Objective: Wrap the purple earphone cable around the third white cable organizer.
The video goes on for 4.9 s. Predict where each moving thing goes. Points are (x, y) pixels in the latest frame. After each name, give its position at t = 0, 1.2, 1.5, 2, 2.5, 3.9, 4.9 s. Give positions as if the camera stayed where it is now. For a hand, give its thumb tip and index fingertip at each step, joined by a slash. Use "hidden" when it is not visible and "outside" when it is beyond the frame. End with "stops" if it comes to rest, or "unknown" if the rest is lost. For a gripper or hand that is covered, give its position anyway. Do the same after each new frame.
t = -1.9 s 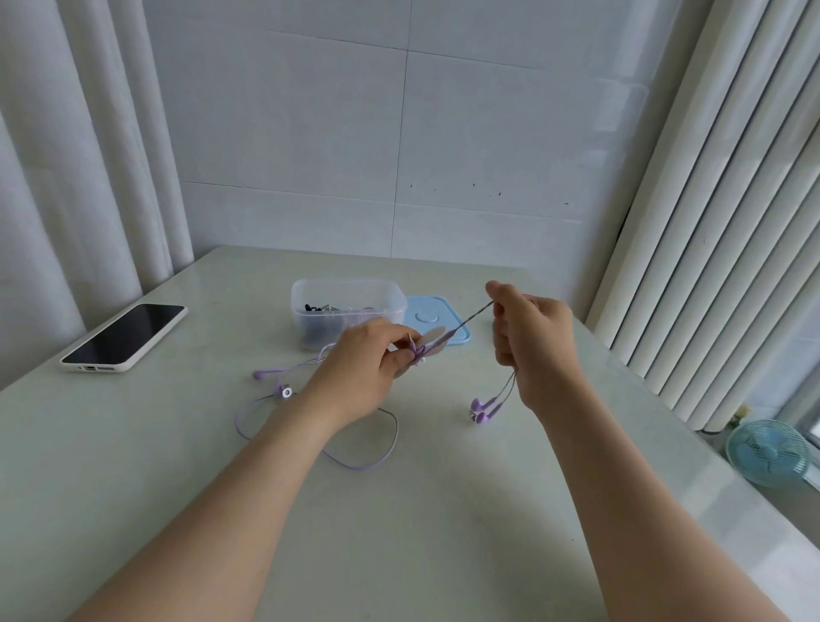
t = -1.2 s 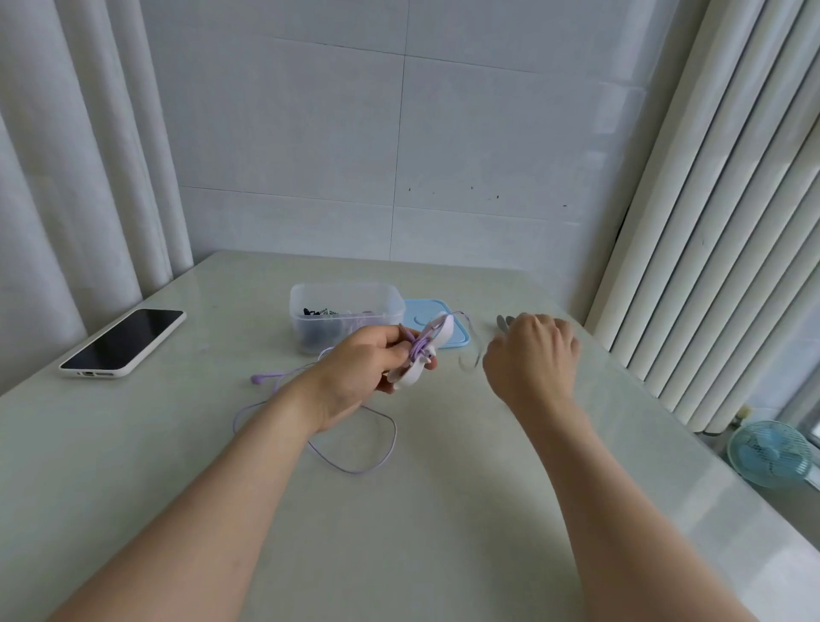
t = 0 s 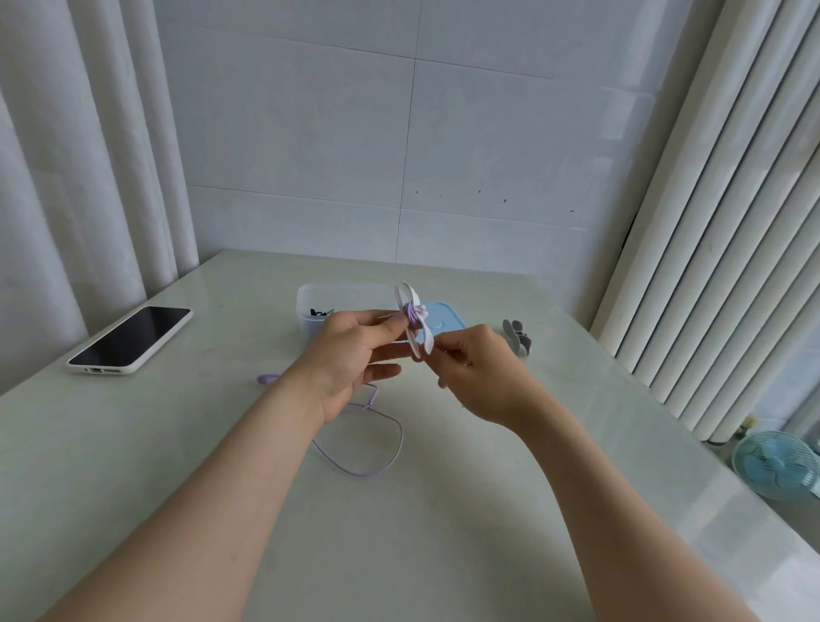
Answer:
white cable organizer: (415, 321) (414, 326) (420, 347) (445, 343) (411, 315) (434, 332) (414, 339)
purple earphones: (413, 314) (411, 327) (420, 347) (441, 341) (409, 313) (430, 328) (416, 350)
left hand: (407, 317)/(420, 325) (401, 326)/(408, 329) (406, 350)/(413, 348) (431, 341)/(441, 338) (398, 315)/(416, 316) (421, 338)/(441, 334) (426, 360)/(410, 342)
right hand: (430, 345)/(437, 377) (419, 385)/(420, 397) (453, 324)/(448, 345) (478, 330)/(466, 342) (413, 367)/(403, 388) (460, 336)/(448, 346) (426, 338)/(422, 349)

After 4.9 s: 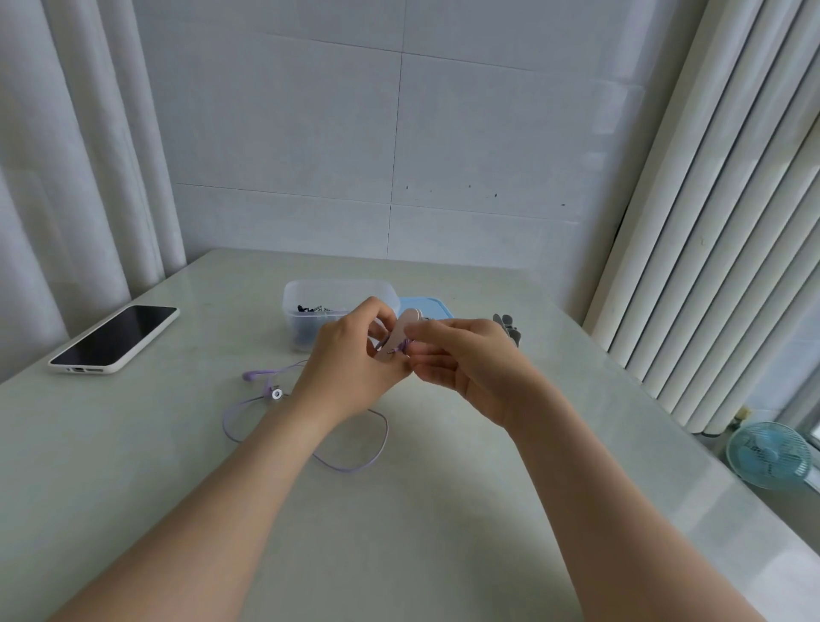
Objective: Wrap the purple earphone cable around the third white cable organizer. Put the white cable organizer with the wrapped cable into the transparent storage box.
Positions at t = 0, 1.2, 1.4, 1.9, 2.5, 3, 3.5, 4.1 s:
white cable organizer: (398, 333) (398, 330) (398, 330) (391, 317) (402, 328) (317, 266) (310, 301) (316, 304)
purple earphones: (401, 344) (384, 339) (385, 332) (398, 320) (408, 318) (315, 268) (314, 286) (312, 306)
left hand: (411, 354)/(395, 336) (412, 321)/(401, 332) (408, 322)/(406, 335) (400, 304)/(377, 317) (308, 326)/(323, 311) (263, 337)/(268, 301) (269, 342)/(278, 305) (271, 342)/(296, 331)
right hand: (410, 332)/(407, 343) (423, 326)/(414, 315) (416, 323)/(412, 315) (398, 329)/(366, 338) (412, 317)/(390, 314) (306, 271)/(329, 252) (313, 302)/(317, 298) (359, 341)/(362, 345)

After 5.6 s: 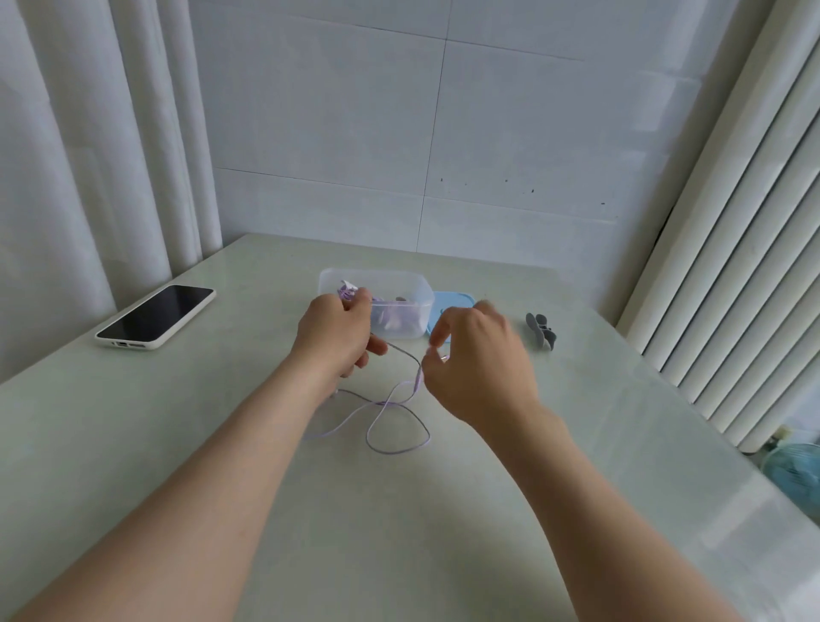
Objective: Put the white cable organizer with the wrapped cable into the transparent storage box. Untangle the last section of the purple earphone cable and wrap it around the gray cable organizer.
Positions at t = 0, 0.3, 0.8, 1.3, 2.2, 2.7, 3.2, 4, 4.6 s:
purple earphones: (386, 401) (372, 398) (389, 336) (399, 318) (410, 360) (425, 399) (460, 337) (457, 382) (420, 394)
gray cable organizer: (541, 331) (541, 331) (541, 331) (541, 331) (541, 331) (539, 328) (537, 325) (490, 276) (429, 322)
left hand: (360, 291)/(371, 318) (369, 320)/(365, 315) (351, 291)/(365, 305) (350, 344)/(329, 325) (406, 356)/(384, 366) (454, 321)/(465, 343) (452, 347)/(459, 352) (455, 332)/(466, 333) (452, 321)/(467, 349)
right hand: (438, 350)/(440, 345) (372, 409)/(409, 411) (472, 296)/(460, 319) (530, 291)/(535, 261) (469, 298)/(462, 303) (518, 311)/(507, 334) (536, 355)/(530, 339) (520, 302)/(520, 277) (468, 326)/(439, 316)

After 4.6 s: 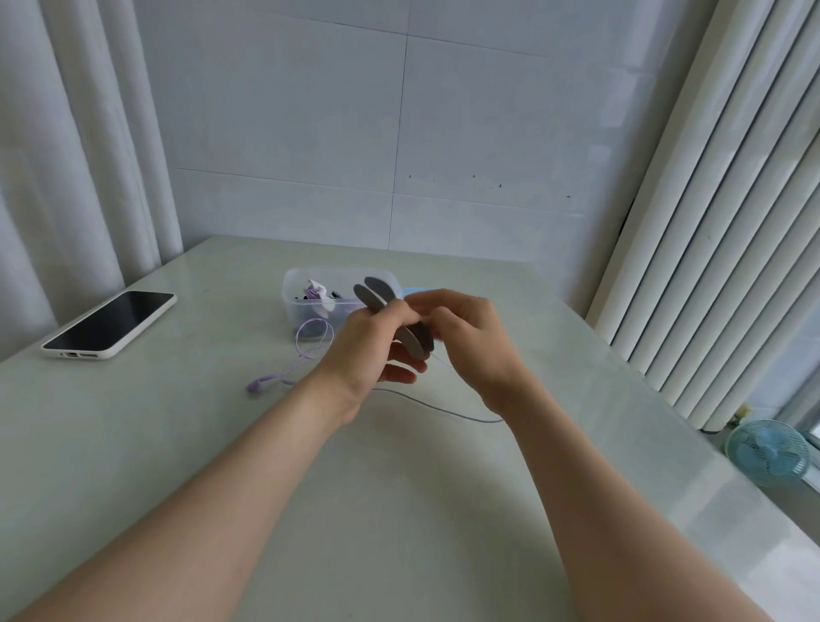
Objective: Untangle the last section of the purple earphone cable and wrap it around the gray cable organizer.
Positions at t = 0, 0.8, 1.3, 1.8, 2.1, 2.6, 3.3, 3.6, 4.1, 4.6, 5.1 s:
gray cable organizer: (395, 317) (395, 307) (406, 310) (395, 300) (401, 303) (385, 303) (412, 319) (427, 332) (395, 303) (412, 329) (441, 330)
left hand: (415, 314)/(431, 342) (407, 314)/(418, 319) (403, 309)/(429, 317) (394, 295)/(421, 298) (397, 303)/(414, 298) (379, 303)/(381, 299) (413, 319)/(419, 329) (425, 332)/(437, 342) (385, 292)/(395, 301) (415, 324)/(418, 321) (431, 335)/(441, 328)
right hand: (432, 319)/(403, 311) (425, 277)/(426, 314) (410, 288)/(430, 315) (425, 295)/(426, 311) (431, 306)/(426, 327) (401, 334)/(404, 356) (429, 304)/(430, 327) (441, 292)/(450, 311) (425, 331)/(423, 363) (446, 304)/(438, 320) (459, 290)/(463, 311)

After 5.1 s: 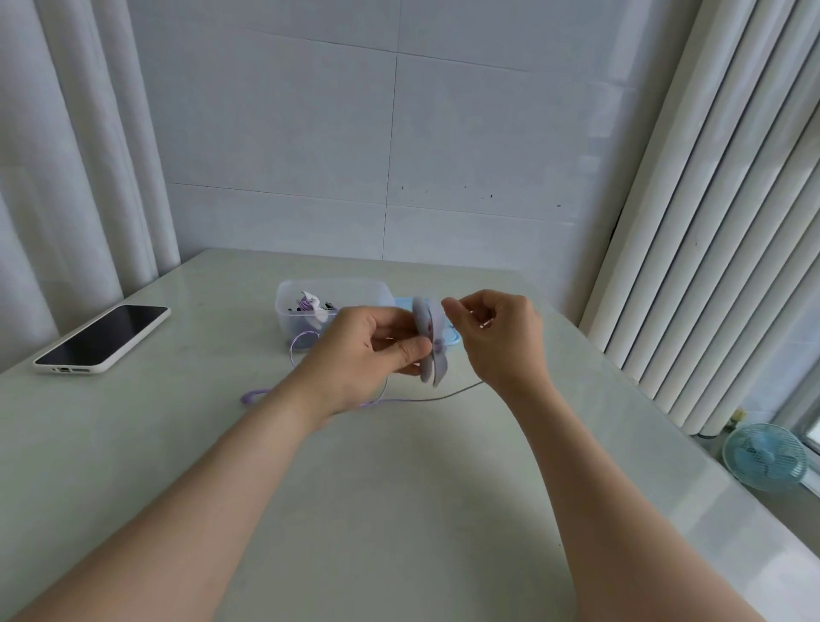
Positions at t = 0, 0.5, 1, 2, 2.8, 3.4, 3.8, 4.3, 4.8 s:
purple earphones: (387, 398) (377, 399) (419, 397) (419, 402) (417, 398) (434, 406) (429, 414) (432, 390) (429, 411)
gray cable organizer: (430, 340) (364, 315) (411, 337) (413, 338) (397, 337) (387, 303) (378, 315) (410, 350) (369, 299)
left hand: (421, 345)/(431, 338) (364, 307)/(362, 306) (404, 339)/(413, 330) (417, 344)/(417, 327) (411, 340)/(404, 332) (380, 303)/(389, 302) (376, 305)/(377, 310) (412, 344)/(419, 336) (371, 293)/(367, 296)
right hand: (449, 300)/(454, 320) (399, 326)/(404, 363) (450, 305)/(448, 318) (441, 290)/(445, 320) (428, 305)/(422, 333) (430, 313)/(431, 331) (389, 363)/(397, 384) (440, 292)/(434, 301) (402, 357)/(395, 379)

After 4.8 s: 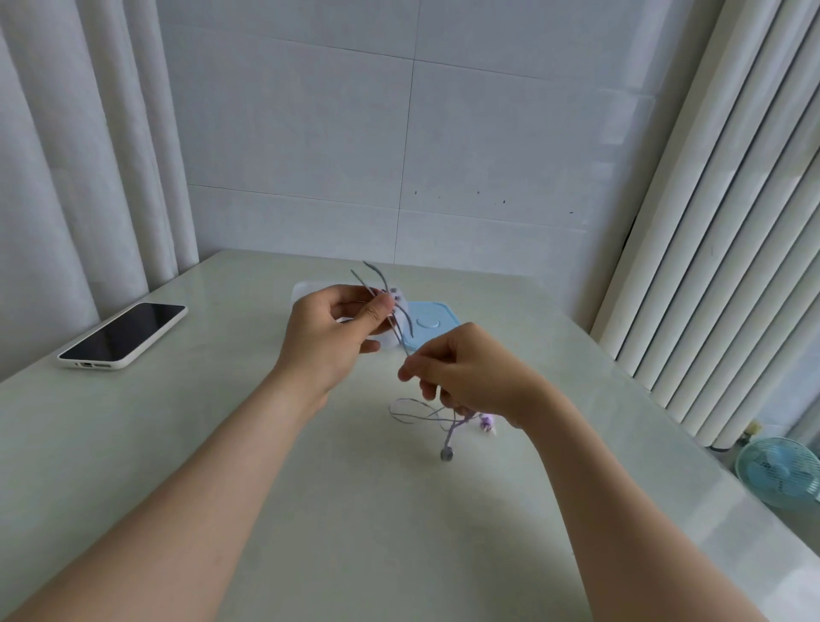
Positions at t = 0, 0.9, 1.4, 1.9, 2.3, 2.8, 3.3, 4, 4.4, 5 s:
purple earphones: (442, 414) (489, 415) (469, 347) (423, 324) (403, 345) (406, 356) (421, 341) (352, 312) (391, 338) (402, 333)
gray cable organizer: (384, 303) (402, 312) (405, 351) (408, 326) (361, 310) (313, 268) (320, 276) (357, 299) (395, 320) (389, 318)
left hand: (387, 296)/(383, 299) (401, 314)/(403, 310) (411, 354)/(413, 343) (396, 325)/(413, 323) (352, 293)/(375, 301) (315, 278)/(314, 281) (312, 298)/(303, 290) (391, 310)/(369, 324) (426, 334)/(416, 342) (418, 332)/(417, 335)
right hand: (416, 360)/(409, 382) (434, 336)/(432, 365) (461, 316)/(454, 333) (454, 334)/(444, 359) (413, 357)/(398, 376) (475, 345)/(469, 355) (495, 329)/(479, 315) (452, 338)/(432, 314) (441, 326)/(432, 303) (439, 314)/(440, 298)

